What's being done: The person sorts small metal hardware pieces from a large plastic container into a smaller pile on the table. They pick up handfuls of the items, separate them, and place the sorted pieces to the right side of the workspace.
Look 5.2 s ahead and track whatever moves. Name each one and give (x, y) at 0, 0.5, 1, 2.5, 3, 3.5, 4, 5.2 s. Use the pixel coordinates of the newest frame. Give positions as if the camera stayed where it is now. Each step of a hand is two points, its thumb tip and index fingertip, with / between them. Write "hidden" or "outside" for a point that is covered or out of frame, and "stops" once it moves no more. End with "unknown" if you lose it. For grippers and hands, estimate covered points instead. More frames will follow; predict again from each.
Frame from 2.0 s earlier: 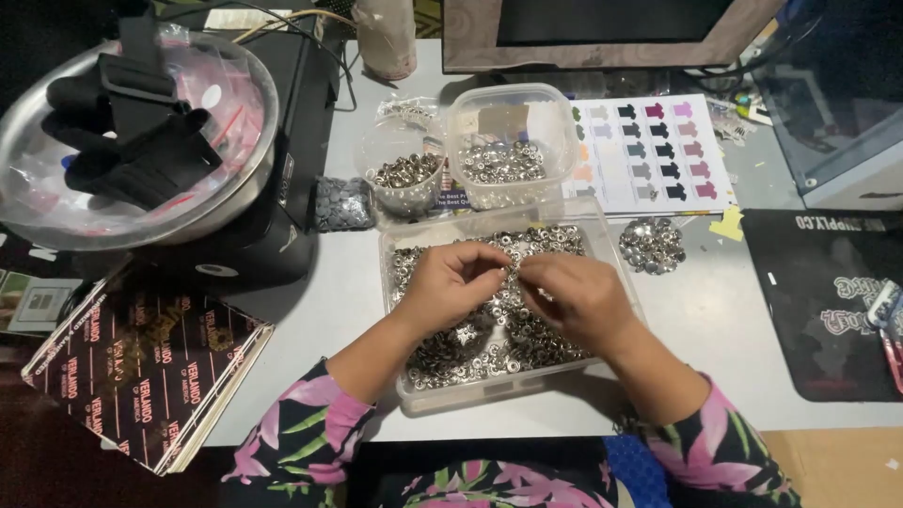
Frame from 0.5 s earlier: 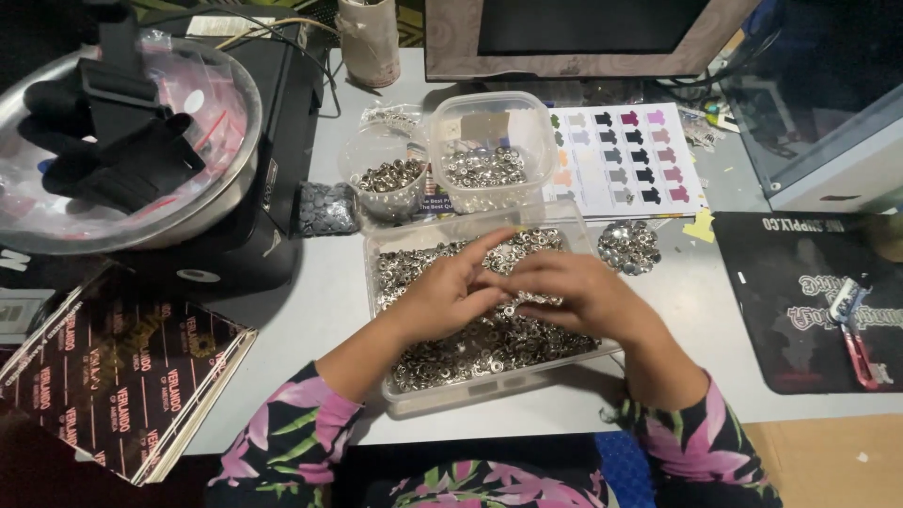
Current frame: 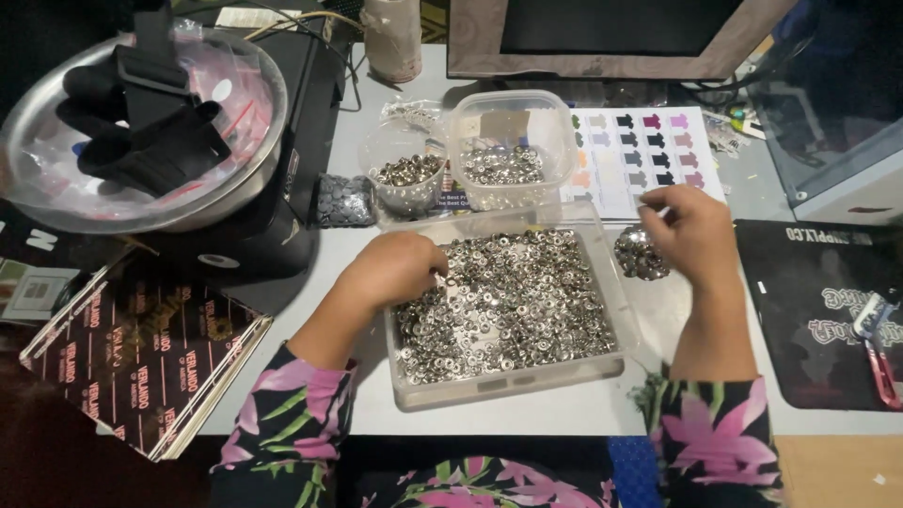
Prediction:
small silver metal snap piece: (642, 206) (655, 244) hidden hidden hidden hidden hidden hidden
small silver metal snap piece: hidden hidden hidden hidden hidden (563, 231) (629, 243) hidden
left hand: (431, 281)/(442, 276) (403, 288)/(406, 303) (415, 296)/(414, 314) (481, 240)/(489, 237) (508, 258)/(514, 257) (527, 248)/(557, 202) (444, 246)/(440, 258) (421, 276)/(443, 276)
right hand: (640, 214)/(639, 203) (653, 243)/(663, 262) (651, 247)/(655, 254) (548, 281)/(542, 274) (548, 286)/(543, 278) (565, 244)/(563, 231) (630, 253)/(634, 242) (566, 259)/(564, 258)

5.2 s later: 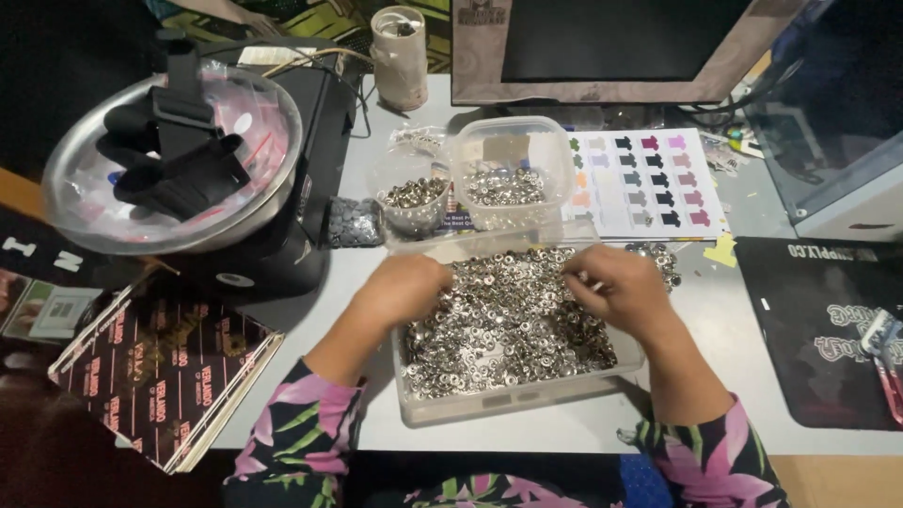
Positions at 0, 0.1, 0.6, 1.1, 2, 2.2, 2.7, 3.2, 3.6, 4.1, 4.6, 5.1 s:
small silver metal snap piece: (567, 274) (585, 256) (649, 238) (645, 258) hidden hidden hidden hidden hidden hidden hidden hidden
left hand: (426, 294)/(447, 294) (422, 301)/(441, 306) (408, 293)/(416, 306) (422, 289)/(425, 302) (457, 272)/(466, 270) (437, 287)/(461, 288) (432, 287)/(444, 299) (402, 176)/(406, 173) (400, 193)/(401, 195) (411, 240)/(424, 236) (418, 320)/(418, 329) (498, 311)/(505, 307)
right hand: (566, 277)/(564, 276) (586, 257)/(585, 255) (654, 243)/(655, 245) (645, 260)/(663, 275) (605, 243)/(606, 242) (647, 232)/(650, 236) (642, 253)/(650, 265) (638, 254)/(654, 270) (639, 252)/(649, 265) (645, 251)/(653, 264) (644, 249)/(655, 263) (589, 274)/(584, 259)

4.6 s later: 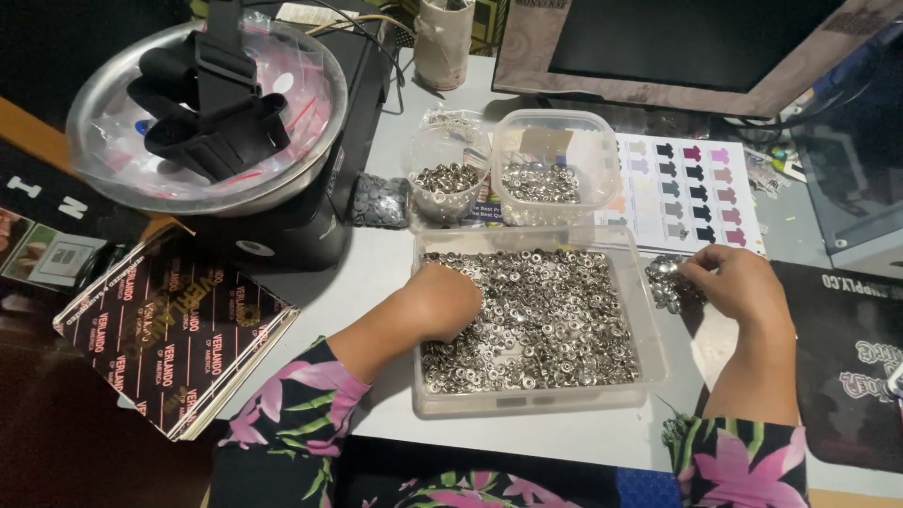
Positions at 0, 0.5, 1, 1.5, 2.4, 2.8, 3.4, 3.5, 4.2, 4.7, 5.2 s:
small silver metal snap piece: hidden hidden (546, 323) (669, 246) hidden hidden hidden hidden hidden hidden hidden
left hand: (441, 312)/(441, 322) (534, 315)/(542, 312) (540, 324)/(565, 319) (442, 302)/(432, 322) (445, 312)/(441, 317) (538, 307)/(562, 259) (529, 321)/(570, 283) (504, 305)/(525, 299) (440, 299)/(435, 308) (459, 310)/(456, 311) (492, 301)/(496, 299)
right hand: (682, 265)/(691, 280) (628, 285)/(625, 269) (553, 327)/(550, 321) (676, 246)/(683, 248) (688, 276)/(685, 270) (563, 315)/(564, 289) (546, 328)/(545, 321) (550, 324)/(550, 319) (583, 299)/(584, 290) (684, 269)/(685, 266) (667, 253)/(664, 244)

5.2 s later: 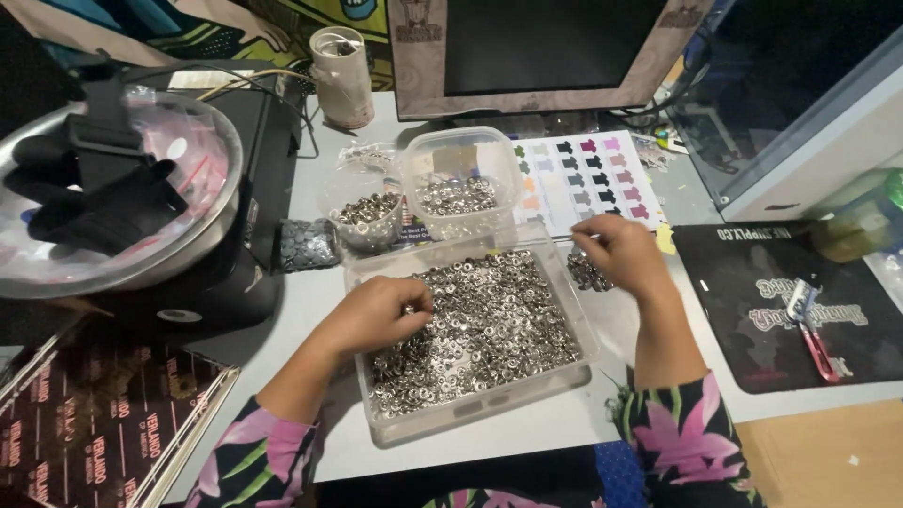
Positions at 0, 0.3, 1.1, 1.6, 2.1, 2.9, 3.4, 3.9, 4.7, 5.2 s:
small silver metal snap piece: hidden (477, 294) (508, 284) (568, 236) (602, 239) hidden hidden hidden hidden hidden
left hand: (425, 315)/(430, 312) (475, 301)/(489, 260) (411, 291)/(427, 281) (382, 307)/(383, 317) (392, 316)/(387, 318) (464, 315)/(474, 278) (456, 319)/(485, 277) (396, 303)/(397, 312) (404, 307)/(412, 309) (401, 303)/(415, 301)
right hand: (577, 238)/(573, 230) (481, 320)/(475, 301) (513, 287)/(504, 280) (569, 236)/(571, 229) (607, 242)/(607, 238) (505, 315)/(497, 299) (479, 324)/(472, 319) (493, 315)/(485, 315) (600, 260)/(591, 249) (600, 254)/(593, 244)

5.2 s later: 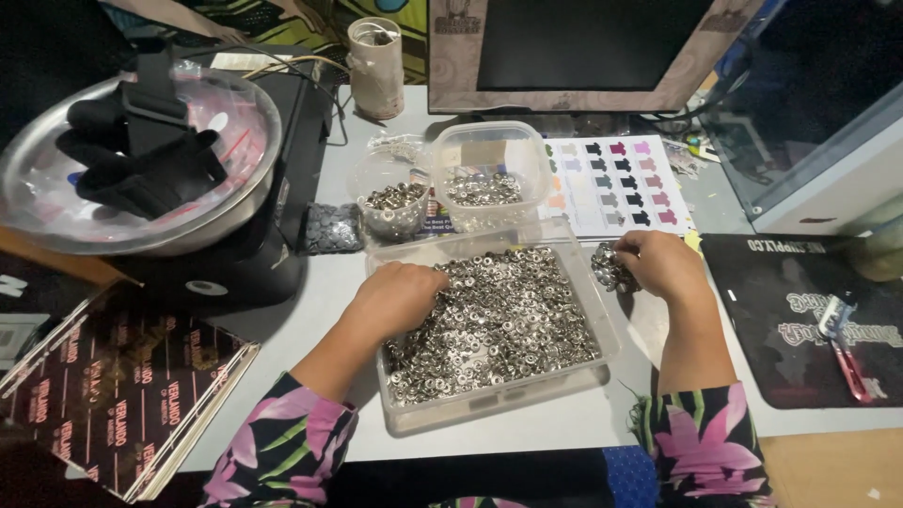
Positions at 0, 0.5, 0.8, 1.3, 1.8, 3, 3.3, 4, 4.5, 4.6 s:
small silver metal snap piece: hidden hidden (487, 315) (618, 227) (636, 243) hidden hidden hidden hidden hidden
left hand: (423, 296)/(436, 295) (466, 300)/(483, 274) (486, 320)/(513, 277) (401, 262)/(423, 256) (394, 286)/(415, 288) (396, 300)/(421, 309) (385, 271)/(411, 274) (399, 286)/(411, 298) (405, 283)/(409, 288) (406, 283)/(410, 289)
right hand: (627, 260)/(619, 250) (578, 260)/(564, 247) (494, 327)/(489, 318) (621, 232)/(624, 224) (637, 245)/(640, 244) (634, 252)/(631, 253) (637, 251)/(634, 253) (635, 251)/(634, 255) (638, 247)/(637, 238) (630, 241)/(625, 231)

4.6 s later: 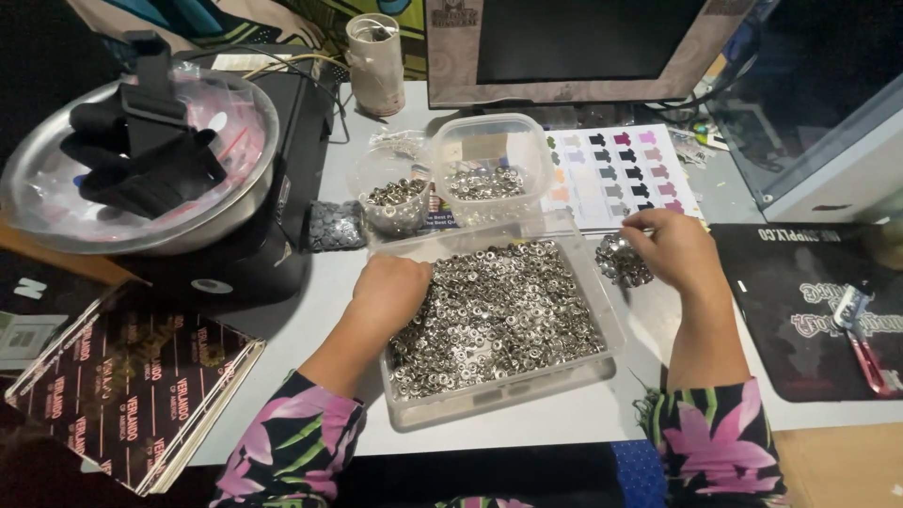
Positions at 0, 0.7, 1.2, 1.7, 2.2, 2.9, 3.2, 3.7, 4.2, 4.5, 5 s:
small silver metal snap piece: hidden (487, 315) (608, 234) (628, 248) hidden hidden hidden hidden hidden hidden hidden
small silver metal snap piece: hidden hidden hidden hidden hidden (488, 304) (490, 312) (613, 230) (618, 257) hidden hidden
left hand: (407, 280)/(411, 286) (483, 312)/(519, 275) (411, 283)/(429, 282) (411, 291)/(420, 301) (417, 297)/(424, 303) (488, 310)/(508, 273) (487, 315)/(516, 277) (434, 297)/(456, 291) (424, 304)/(445, 296) (418, 309)/(442, 303) (420, 307)/(427, 312)
right hand: (631, 233)/(627, 224) (497, 329)/(488, 316) (610, 235)/(603, 227) (635, 253)/(631, 256) (636, 253)/(630, 258) (510, 317)/(502, 310) (499, 323)/(498, 315) (617, 238)/(615, 226) (623, 259)/(620, 262) (625, 258)/(621, 262) (620, 241)/(609, 228)

